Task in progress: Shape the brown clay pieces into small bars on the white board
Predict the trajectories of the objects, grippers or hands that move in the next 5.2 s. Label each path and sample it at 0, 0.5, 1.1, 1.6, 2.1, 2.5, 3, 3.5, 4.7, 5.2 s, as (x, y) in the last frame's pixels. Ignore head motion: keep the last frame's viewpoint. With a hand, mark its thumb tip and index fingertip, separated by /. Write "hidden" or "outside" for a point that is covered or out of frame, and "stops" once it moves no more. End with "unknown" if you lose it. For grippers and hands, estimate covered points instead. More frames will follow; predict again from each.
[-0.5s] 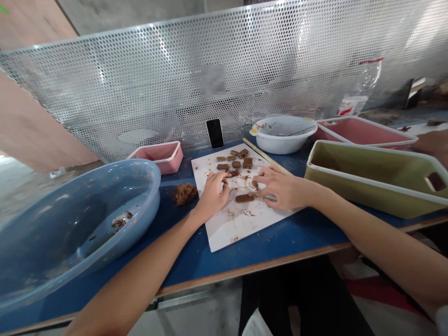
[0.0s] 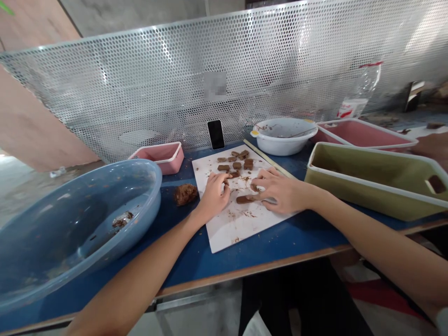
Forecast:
right hand: (260, 201)/(250, 203) (253, 205)/(247, 204) (285, 171)/(278, 164) unknown

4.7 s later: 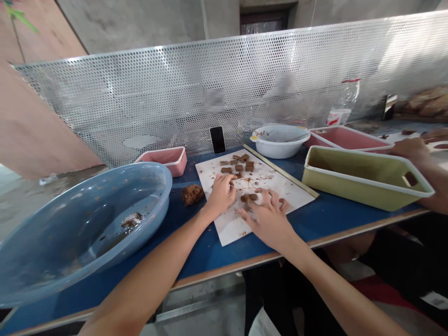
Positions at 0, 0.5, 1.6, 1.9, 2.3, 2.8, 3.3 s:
left hand: (231, 187)/(238, 180) (231, 187)/(238, 180) (231, 187)/(238, 180) (231, 187)/(238, 180) (231, 186)/(238, 179) (230, 186)/(238, 179) (232, 194)/(246, 198)
right hand: (242, 208)/(247, 198) (242, 209)/(243, 202) (242, 210)/(243, 198) (242, 210)/(241, 197) (235, 217)/(238, 205) (243, 218)/(238, 201) (276, 192)/(253, 204)

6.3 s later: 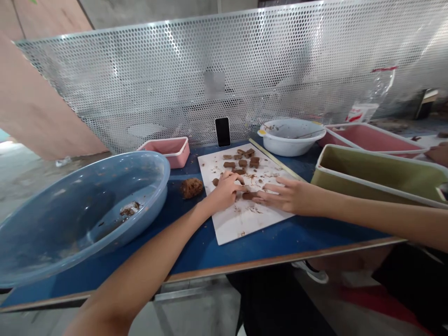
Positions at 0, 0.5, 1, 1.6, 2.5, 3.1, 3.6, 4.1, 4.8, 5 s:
left hand: (233, 191)/(249, 195) (232, 191)/(250, 196) (232, 191)/(249, 196) (233, 189)/(249, 194) (229, 184)/(244, 185) (229, 184)/(243, 186) (230, 184)/(240, 179) (229, 182)/(238, 181) stops
right hand: (273, 199)/(255, 203) (275, 197)/(255, 202) (276, 194)/(254, 202) (281, 194)/(255, 203) (316, 178)/(307, 176) (331, 152)/(326, 156) (246, 180)/(246, 190) (252, 183)/(251, 196) (256, 182)/(258, 190) (262, 185)/(257, 188)

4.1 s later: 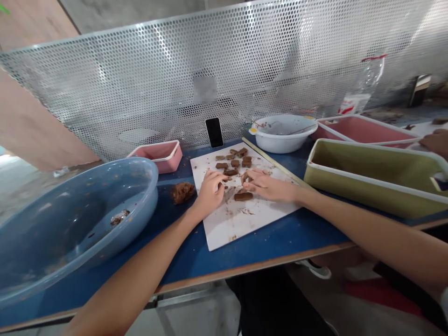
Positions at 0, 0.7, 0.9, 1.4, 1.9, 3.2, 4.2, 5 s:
right hand: (241, 184)/(244, 196) (247, 183)/(250, 190) (252, 185)/(249, 189) (248, 214)/(248, 201) (246, 214)/(248, 199) (237, 212)/(244, 197) (231, 211)/(241, 199) (226, 214)/(235, 200)

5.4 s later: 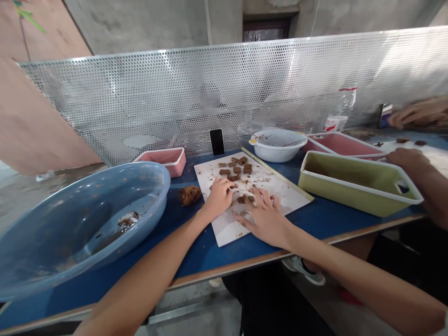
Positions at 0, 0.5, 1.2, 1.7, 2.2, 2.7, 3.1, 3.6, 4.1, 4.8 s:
right hand: (236, 215)/(244, 201) (238, 215)/(244, 199) (242, 209)/(253, 198) (247, 206)/(256, 194) (243, 202)/(244, 198) (241, 201)/(242, 199) (239, 200)/(240, 200) (241, 202)/(239, 195) (249, 211)/(245, 200) (251, 200)/(247, 197)

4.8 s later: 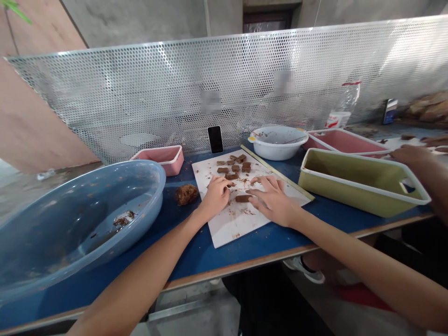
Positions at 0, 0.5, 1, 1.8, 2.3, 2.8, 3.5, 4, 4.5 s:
left hand: (225, 188)/(234, 188) (225, 188)/(233, 188) (225, 188)/(233, 187) (232, 180)/(229, 169) (250, 200)/(246, 193) (254, 208)/(252, 200) (254, 210)/(253, 203) (258, 214)/(253, 205) (247, 198)/(249, 198)
right hand: (248, 199)/(245, 196) (247, 206)/(244, 196) (252, 198)/(255, 199) (237, 177)/(231, 177) (241, 192)/(234, 188) (247, 199)/(236, 180) (245, 201)/(233, 179) (241, 202)/(230, 177) (244, 195)/(234, 173)

